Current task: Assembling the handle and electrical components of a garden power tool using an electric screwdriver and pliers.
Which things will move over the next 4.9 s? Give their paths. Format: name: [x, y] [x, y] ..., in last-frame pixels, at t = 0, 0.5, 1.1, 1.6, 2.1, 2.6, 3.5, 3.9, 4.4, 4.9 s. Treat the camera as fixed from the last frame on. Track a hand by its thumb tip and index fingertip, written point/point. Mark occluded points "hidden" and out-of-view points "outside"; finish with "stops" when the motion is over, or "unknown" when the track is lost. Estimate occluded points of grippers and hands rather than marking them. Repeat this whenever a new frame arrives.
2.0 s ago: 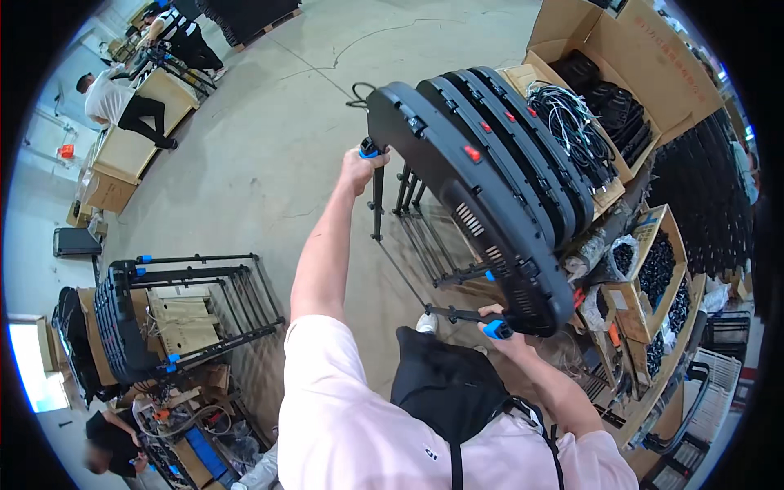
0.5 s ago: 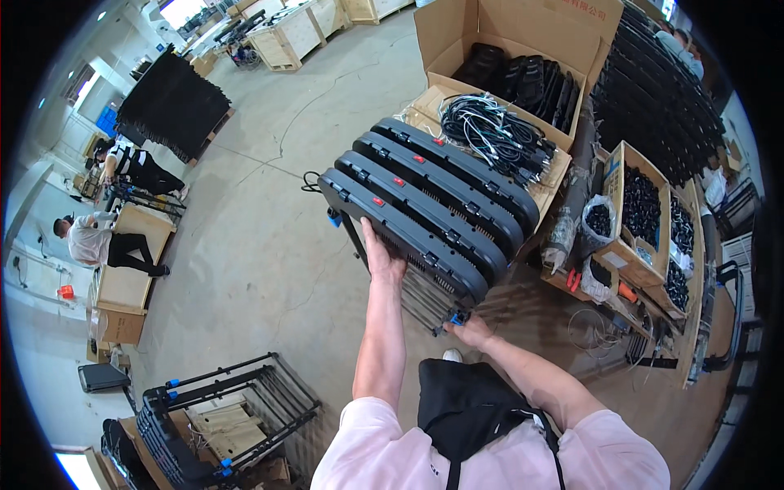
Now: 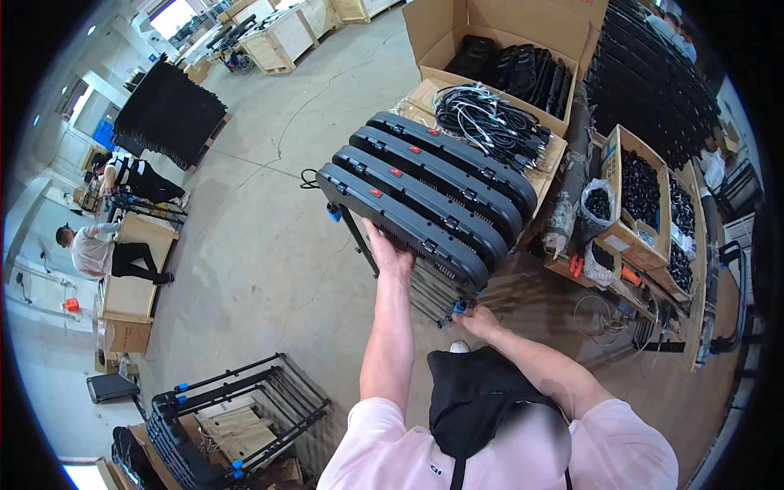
black handle frame with vented console housing: [404, 225] [418, 234] stops
black U-shaped handle frame with blue clips: hidden hidden hidden hidden hidden [741, 303] [746, 332] [734, 375] [725, 350] [691, 184]
left hand: [364, 219]/[393, 206] [442, 375]/[432, 384] [522, 342]/[515, 342] [555, 335]/[546, 335] [564, 309]/[554, 312] [565, 312]/[560, 315] [689, 340]/[684, 339] [718, 393]/[714, 397] [735, 371]/[732, 367] [661, 212]/[657, 218]
right hand: [452, 319]/[461, 312] [560, 368]/[561, 369] [588, 358]/[585, 355] [587, 420]/[588, 425] [605, 411]/[600, 413] [714, 375]/[710, 378] [735, 364]/[728, 362] [695, 410]/[691, 404] [650, 429]/[647, 410] [721, 398]/[721, 390]

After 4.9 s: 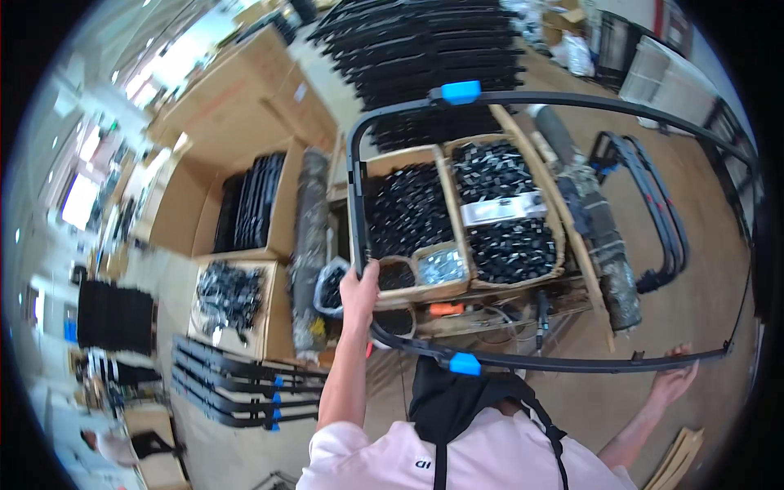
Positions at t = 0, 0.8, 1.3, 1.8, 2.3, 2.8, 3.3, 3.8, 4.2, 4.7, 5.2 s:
black U-shaped handle frame with blue clips: [358, 220] [288, 264] [310, 252] [300, 276] stops
black pneumatic drill with air hose: [543, 312] [543, 312] [538, 305] [599, 339] [652, 283] [649, 281] [646, 279] [654, 273] [615, 173] [574, 121] [571, 126]
left hand: [372, 267]/[375, 275] [297, 307]/[286, 306] [324, 283]/[318, 276] [571, 266]/[573, 264] [662, 265]/[660, 274] [658, 266]/[658, 273] [659, 264]/[657, 273] [665, 257]/[661, 270] [621, 152]/[624, 167] [572, 104]/[578, 116] [572, 107]/[577, 117]
right hand: [688, 355]/[682, 346] [567, 312]/[566, 302] [538, 310]/[541, 312] [596, 353]/[597, 359] [649, 292]/[646, 311] [646, 291]/[643, 306] [640, 295]/[637, 300] [645, 291]/[641, 294] [613, 183]/[617, 189] [578, 131]/[578, 135] [576, 133]/[577, 137]

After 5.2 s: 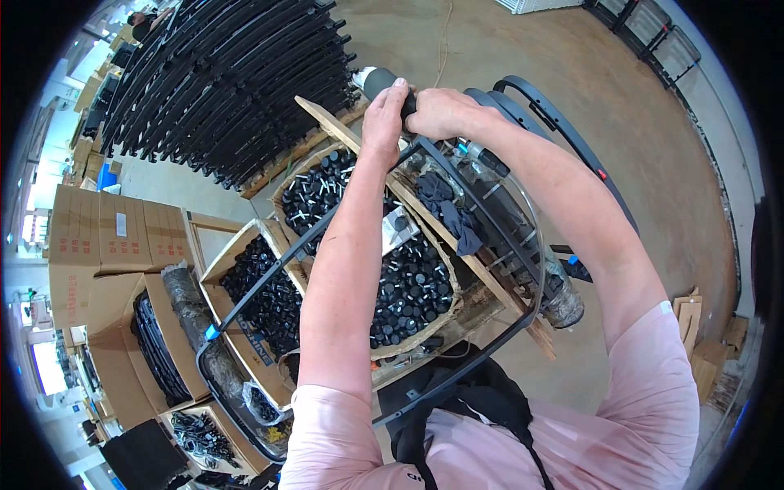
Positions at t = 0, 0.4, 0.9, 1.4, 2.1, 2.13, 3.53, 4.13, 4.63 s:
black pneumatic drill with air hose: [409, 108] [414, 110] [405, 94] [254, 245] [245, 242] [245, 241] [241, 238] [389, 433] [399, 444]
left hand: [399, 80]/[415, 88] [403, 83]/[416, 93] [362, 184]/[377, 184] [223, 235]/[246, 217] [235, 222]/[249, 222] [236, 221]/[250, 222] [225, 224]/[242, 225] [383, 432]/[394, 420] [394, 443]/[401, 432]
right hand: [418, 123]/[426, 120] [420, 135]/[426, 139] [412, 118]/[418, 123] [265, 264]/[285, 250] [253, 267]/[275, 269] [253, 267]/[276, 268] [256, 261]/[261, 257] [388, 448]/[418, 440] [408, 457]/[428, 446]

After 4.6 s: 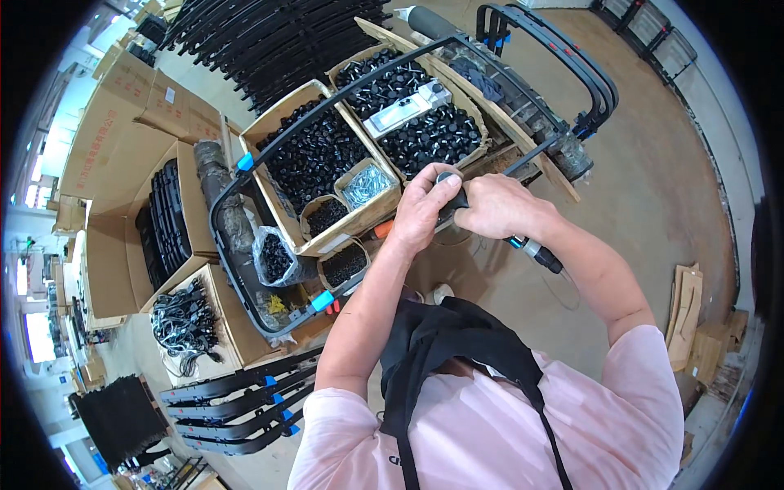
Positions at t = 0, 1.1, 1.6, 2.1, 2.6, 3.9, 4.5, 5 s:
black pneumatic drill with air hose: [457, 197] [458, 206] [471, 185] [354, 248] [286, 222] [285, 208] stops
left hand: [456, 179]/[460, 176] [459, 188]/[461, 185] [468, 172]/[465, 172] [332, 216]/[352, 223] [275, 202]/[285, 214] [276, 192]/[274, 211] stops
right hand: [468, 217]/[486, 219] [470, 226]/[474, 221] [472, 214]/[466, 191] [379, 258]/[351, 223] [302, 227]/[283, 204] [298, 217]/[283, 189] [293, 216]/[281, 197] [296, 219]/[287, 203]

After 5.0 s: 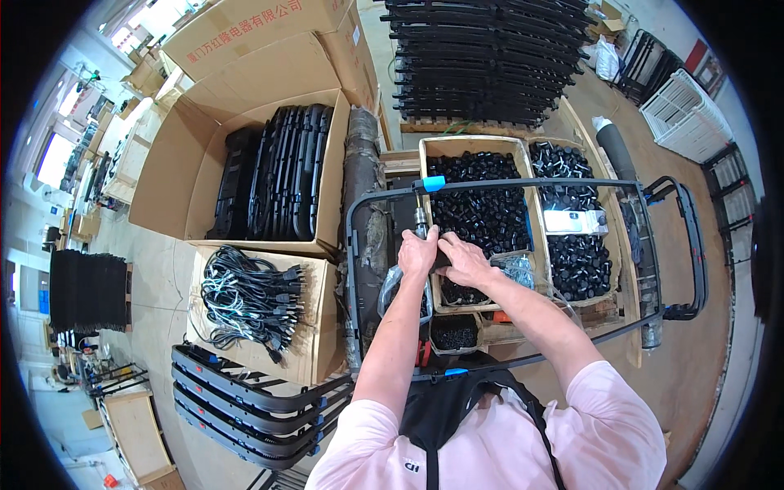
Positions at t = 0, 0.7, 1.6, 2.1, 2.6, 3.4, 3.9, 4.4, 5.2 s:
black pneumatic drill with air hose: [434, 249] [443, 259] [449, 250] [450, 247] [451, 242] [448, 245] [450, 251] [455, 308] [455, 425]
left hand: [435, 227]/[411, 238] [444, 238]/[421, 247] [450, 231]/[427, 237] [451, 227]/[427, 231] [451, 222]/[426, 225] [451, 227]/[426, 229] [453, 231]/[427, 233] [452, 280]/[443, 287] [455, 407]/[451, 410]
right hand: [444, 269]/[443, 248] [451, 282]/[453, 252] [460, 272]/[462, 240] [461, 268]/[462, 233] [460, 263]/[461, 225] [460, 266]/[456, 243] [461, 270]/[458, 248] [472, 328]/[468, 297] [464, 438]/[463, 416]

